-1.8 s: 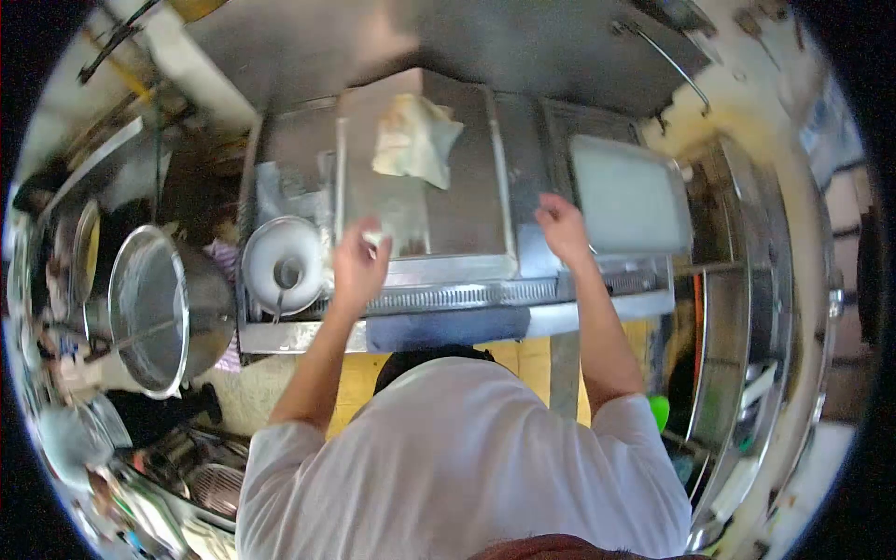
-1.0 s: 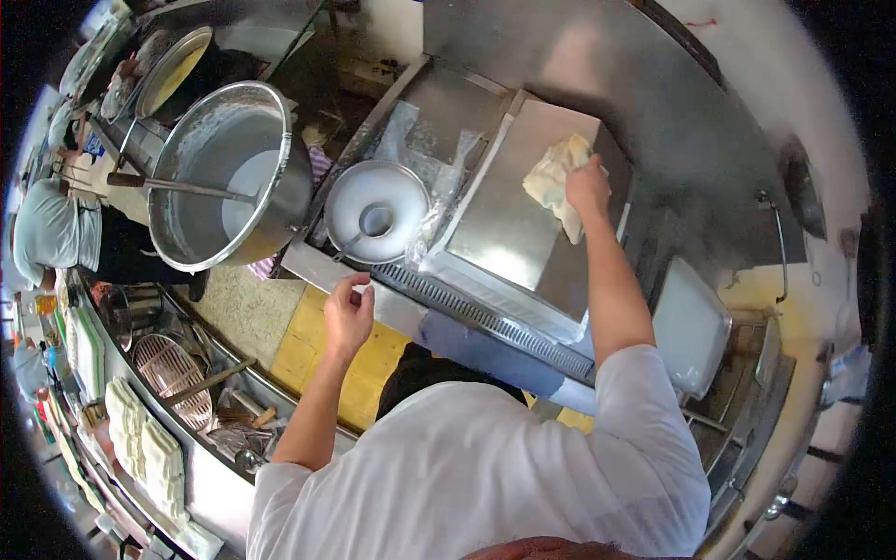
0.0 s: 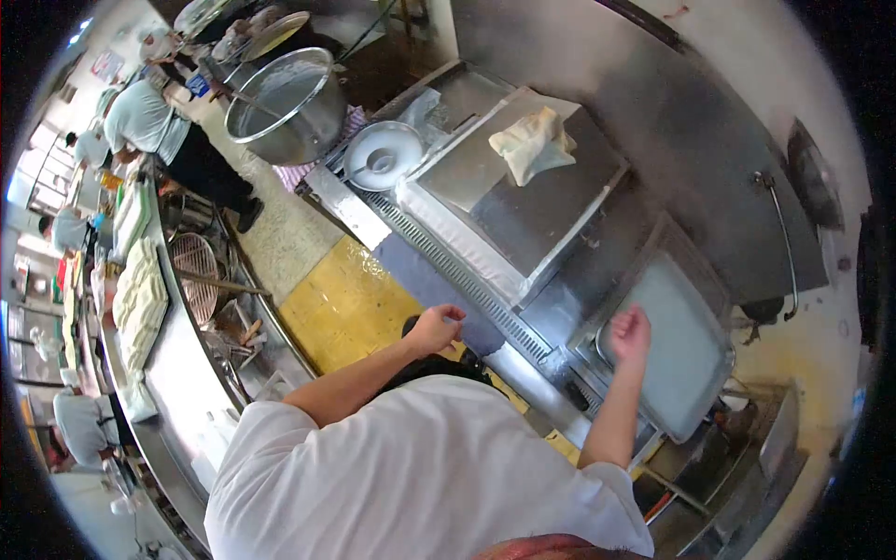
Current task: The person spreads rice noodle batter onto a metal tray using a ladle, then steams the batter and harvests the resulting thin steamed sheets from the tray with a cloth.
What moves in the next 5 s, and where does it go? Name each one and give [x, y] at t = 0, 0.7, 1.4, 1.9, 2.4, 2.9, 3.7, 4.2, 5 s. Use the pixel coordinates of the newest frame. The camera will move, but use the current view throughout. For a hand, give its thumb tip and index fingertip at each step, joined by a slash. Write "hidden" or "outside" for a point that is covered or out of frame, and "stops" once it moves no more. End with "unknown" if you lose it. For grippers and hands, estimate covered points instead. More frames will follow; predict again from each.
thin white steaming cloth: [217, 441] [217, 441] [227, 492] [235, 484] [262, 447] [338, 461] [610, 502] [685, 413] [676, 364]
left hand: [462, 327]/[462, 321] [300, 395]/[290, 390] [265, 495]/[266, 497] [270, 487]/[275, 492] [292, 458]/[311, 456] [326, 456]/[334, 444] [564, 468]/[569, 435] [649, 369]/[655, 358] [620, 351]/[620, 351]
right hand: [636, 302]/[635, 315] [389, 329]/[391, 309] [264, 472]/[242, 463] [228, 434]/[229, 435] [291, 367]/[290, 369] [415, 457]/[401, 442] [678, 476]/[685, 475] [685, 442]/[697, 429] [658, 393]/[664, 378]

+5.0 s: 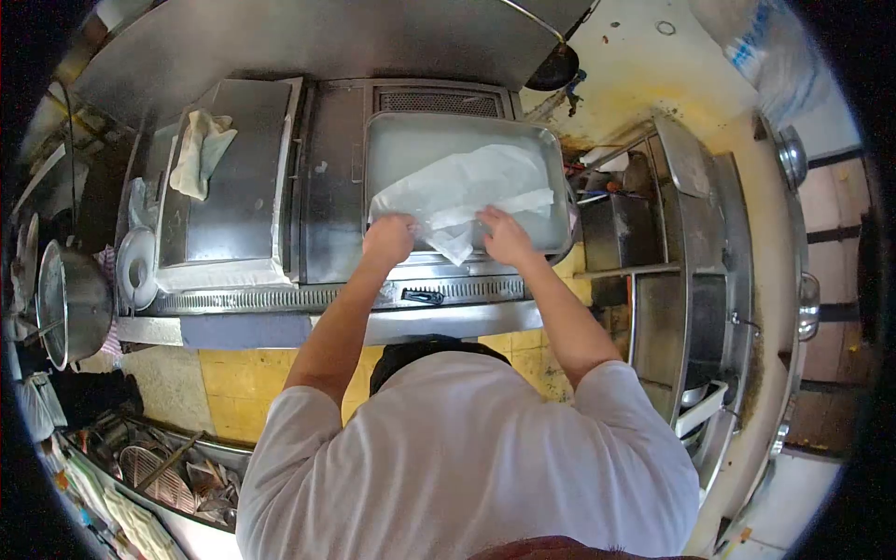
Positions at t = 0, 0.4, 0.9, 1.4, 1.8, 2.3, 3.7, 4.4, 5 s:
thin white steaming cloth: [462, 196] [478, 200] [486, 165] [476, 168] [477, 166] [455, 169] [456, 187] [458, 214] [483, 195]
left hand: [407, 232]/[411, 230] [428, 210]/[425, 208] [467, 60]/[472, 51] [462, 70]/[473, 56] [468, 62]/[471, 53] [429, 48]/[423, 47] [411, 85]/[413, 80] [382, 180]/[380, 178] [484, 121]/[487, 113]
right hand: [485, 231]/[479, 213] [500, 224]/[493, 212] [527, 197]/[521, 188] [524, 206]/[515, 198] [519, 198]/[511, 192] [520, 208]/[512, 198] [523, 205]/[521, 202] [527, 222]/[521, 212] [489, 193]/[482, 191]

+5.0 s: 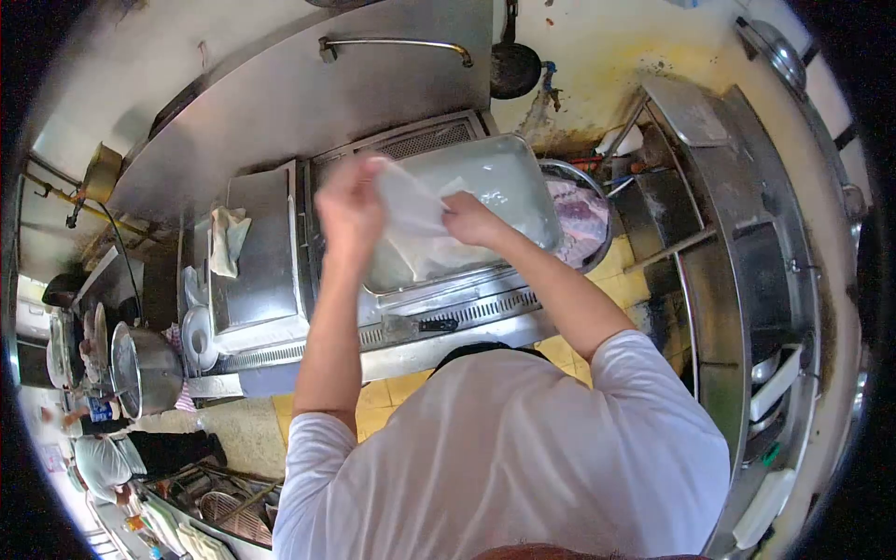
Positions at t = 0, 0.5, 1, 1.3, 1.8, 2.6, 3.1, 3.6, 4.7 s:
thin white steaming cloth: [420, 224] [443, 244] [462, 235] [427, 231] [418, 236] [422, 231] [432, 255] [425, 238] [444, 248]
left hand: [371, 168]/[373, 160] [367, 222]/[357, 217] [469, 163]/[473, 156] [365, 169]/[362, 169] [344, 190]/[340, 189] [405, 176]/[399, 171] [343, 258]/[337, 266] [432, 160]/[426, 156] [398, 248]/[390, 250]
right hand: [443, 218]/[440, 218] [517, 222]/[517, 217] [460, 181]/[452, 172] [507, 225]/[500, 221] [498, 227]/[499, 225] [455, 215]/[446, 213] [513, 219]/[510, 221] [426, 158]/[410, 152] [500, 229]/[496, 222]

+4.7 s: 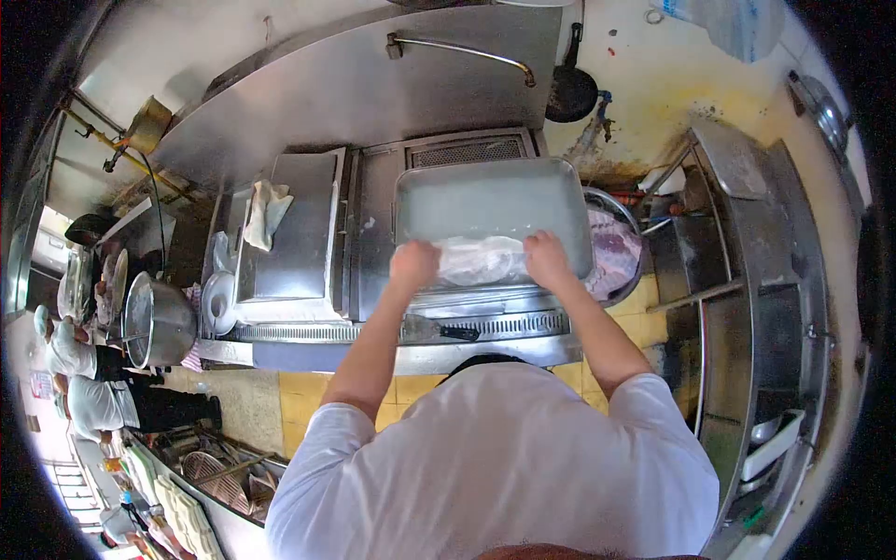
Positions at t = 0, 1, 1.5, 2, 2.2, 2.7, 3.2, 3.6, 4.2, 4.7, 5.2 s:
thin white steaming cloth: [480, 259] [476, 252] [467, 252] [482, 261] [480, 254] [484, 247] [524, 233] [518, 226] [503, 232] [504, 208] [490, 220]
left hand: [436, 251]/[427, 252] [459, 179]/[459, 176] [438, 189]/[450, 179] [441, 266]/[435, 267] [463, 215]/[461, 210] [464, 204]/[463, 208] [490, 266]/[488, 284] [417, 241]/[396, 253] [373, 215]/[377, 222] [447, 231]/[453, 211] [422, 271]/[421, 267]
right hand: [537, 250]/[534, 242] [464, 208]/[461, 205] [459, 217]/[456, 213] [535, 257]/[534, 256] [488, 214]/[480, 206] [481, 213]/[478, 216] [540, 172]/[540, 184] [676, 102]/[669, 107] [622, 185]/[619, 184] [558, 237]/[570, 213] [550, 254]/[555, 257]

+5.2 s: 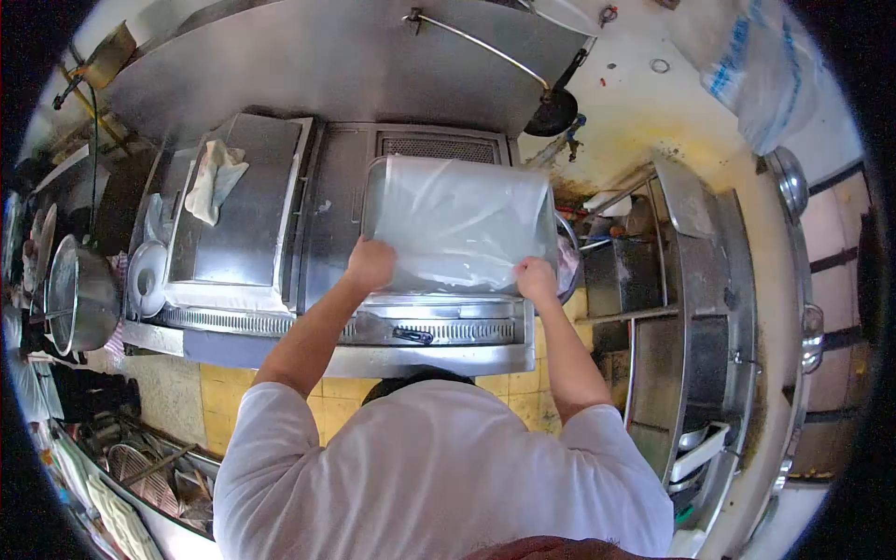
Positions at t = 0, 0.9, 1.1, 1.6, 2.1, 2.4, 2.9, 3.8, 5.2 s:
left hand: [385, 268]/[384, 263] [362, 396]/[345, 382] [361, 460]/[349, 457] [356, 509]/[357, 510] [296, 517]/[293, 516] [308, 526]/[310, 526] [320, 548]/[329, 547] outside outside
right hand: [519, 267]/[522, 269] [421, 304]/[415, 282] [388, 313]/[380, 287] [375, 305]/[372, 281] [225, 388]/[212, 370] [208, 438]/[198, 426] [173, 492]/[168, 488] [189, 472]/[184, 463] outside

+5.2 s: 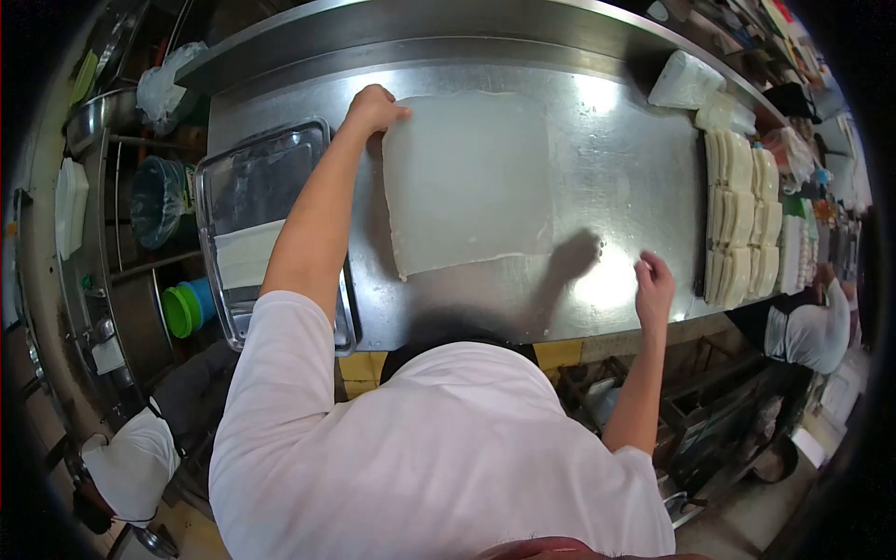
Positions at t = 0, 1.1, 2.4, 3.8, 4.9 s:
translucent rice noodle sheet: [468, 182] [467, 180] [467, 209] [465, 213] [472, 215]
left hand: [403, 110]/[389, 102] [397, 102]/[392, 107] [389, 230]/[388, 224] [407, 169]/[398, 162] [397, 188]/[394, 178]
right hand: [641, 262]/[644, 252] [531, 107]/[530, 104] [509, 199]/[509, 173] [488, 147]/[503, 130] [567, 178]/[564, 171]

